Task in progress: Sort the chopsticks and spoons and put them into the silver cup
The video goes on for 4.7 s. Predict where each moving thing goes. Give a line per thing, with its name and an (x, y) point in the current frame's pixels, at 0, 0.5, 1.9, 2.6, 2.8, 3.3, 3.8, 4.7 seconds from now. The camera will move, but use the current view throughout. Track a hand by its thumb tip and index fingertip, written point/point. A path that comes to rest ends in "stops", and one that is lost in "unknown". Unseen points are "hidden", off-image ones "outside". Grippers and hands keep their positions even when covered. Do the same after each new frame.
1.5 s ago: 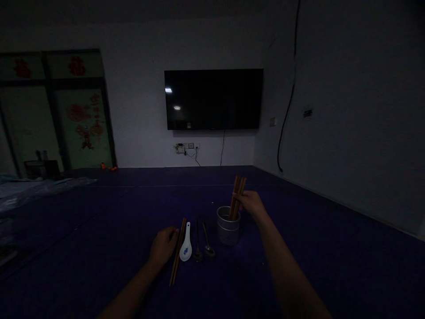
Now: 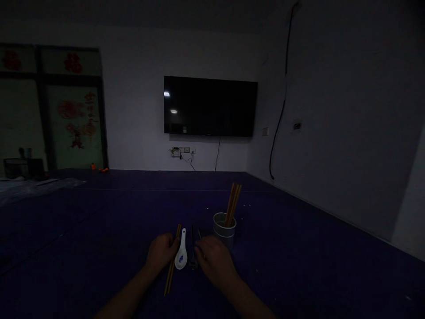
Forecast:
pair of wooden chopsticks: (173, 260) (173, 260) (170, 259) (165, 259) stops
left hand: (178, 239)/(173, 251) (178, 243)/(171, 253) (175, 244)/(170, 251) (172, 243)/(166, 248) (171, 243)/(166, 248) (170, 244)/(165, 250) stops
right hand: (198, 249)/(194, 251) (193, 260)/(190, 257) (192, 261)/(189, 264) unknown

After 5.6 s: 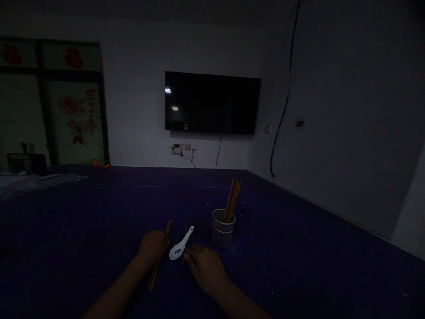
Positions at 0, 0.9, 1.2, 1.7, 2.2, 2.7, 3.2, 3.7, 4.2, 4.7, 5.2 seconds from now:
pair of wooden chopsticks: (160, 255) (163, 248) (176, 247) (180, 244) (186, 235) (189, 234) (190, 236) (191, 234) (259, 196) (247, 199) (241, 201)
left hand: (168, 239)/(163, 243) (169, 230)/(167, 240) (179, 227)/(176, 239) (181, 230)/(179, 241) (189, 233)/(188, 234) (191, 239)/(189, 234) (192, 241)/(189, 235) (194, 240)/(191, 237) (177, 226)/(173, 238) (179, 230)/(174, 244) (179, 229)/(175, 245)
right hand: (186, 256)/(184, 261) (189, 248)/(183, 241) (176, 265)/(176, 262) (173, 263)/(172, 272) (182, 250)/(177, 254) (187, 246)/(182, 259) (186, 248)/(183, 263) (188, 246)/(188, 257) (237, 210)/(235, 212) (236, 211)/(236, 215) (232, 212)/(233, 217)

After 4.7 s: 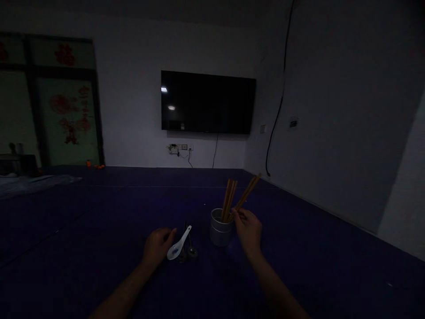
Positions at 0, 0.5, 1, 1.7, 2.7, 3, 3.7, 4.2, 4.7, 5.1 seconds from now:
pair of wooden chopsticks: (244, 198) (237, 200) (236, 202) (235, 205) (235, 207) (235, 206) (232, 202) (229, 202) stops
right hand: (233, 210)/(233, 214) (229, 211)/(230, 216) (227, 211)/(226, 217) (230, 208)/(228, 219) (230, 209)/(229, 218) (231, 207)/(230, 216) (228, 200)/(228, 209) (226, 201)/(224, 208) (224, 205)/(222, 206) (227, 202)/(224, 208)

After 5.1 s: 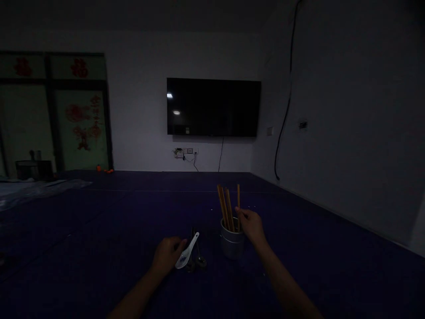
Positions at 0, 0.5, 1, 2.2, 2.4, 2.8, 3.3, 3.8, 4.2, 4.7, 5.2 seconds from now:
white ceramic spoon: (187, 253) (187, 253) (187, 253) (189, 248) (189, 248) (189, 248) (187, 246) (198, 250) (207, 239) (239, 222) (237, 227)
left hand: (186, 238)/(181, 255) (187, 239)/(181, 256) (187, 239)/(181, 256) (191, 251)/(184, 255) (192, 251)/(184, 256) (190, 249)/(183, 257) (183, 244)/(181, 253) (194, 250)/(190, 256) (193, 251)/(192, 249) (187, 242)/(186, 247) (188, 243)/(188, 249)
right hand: (235, 208)/(233, 214) (231, 214)/(229, 218) (233, 213)/(231, 229) (215, 239)/(212, 228) (216, 239)/(213, 227) (218, 238)/(215, 227) (210, 247)/(202, 237) (209, 243)/(209, 233) (223, 230)/(217, 232) (253, 218)/(246, 218) (242, 221)/(236, 226)

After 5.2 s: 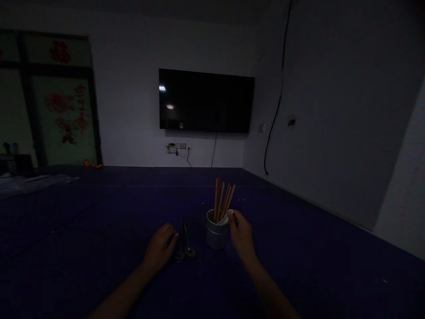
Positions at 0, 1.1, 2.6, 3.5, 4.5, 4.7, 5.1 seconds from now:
metal spoon: (189, 245) (189, 245) (188, 242) (185, 233) (182, 226) stops
left hand: (178, 235)/(178, 240) (180, 237)/(178, 245) (181, 243)/(184, 246) (184, 239)/(183, 246) (184, 234)/(185, 247) stops
right hand: (229, 213)/(224, 218) (228, 215)/(224, 221) (193, 262)/(190, 261) (190, 251)/(190, 257) (189, 256)/(184, 254) (190, 257)/(184, 256) (190, 256)/(184, 258)

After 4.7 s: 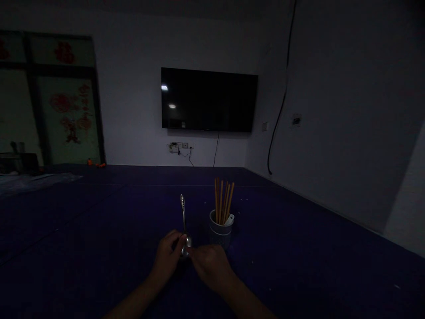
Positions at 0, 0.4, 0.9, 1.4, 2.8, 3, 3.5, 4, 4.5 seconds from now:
metal spoon: (185, 226) (185, 226) (186, 226) (191, 228) (239, 213) stops
left hand: (187, 235)/(187, 248) (187, 235)/(187, 247) (187, 236)/(187, 246) (184, 238)/(186, 242) (182, 237)/(183, 226) (183, 237)/(185, 226) (184, 239)/(185, 227) stops
right hand: (192, 257)/(187, 256) (193, 256)/(187, 258) (192, 257)/(189, 259) (188, 260)/(185, 257) (245, 212)/(245, 215) (244, 211)/(243, 216) (247, 209)/(246, 214) (246, 208)/(244, 214) (238, 211)/(235, 216)

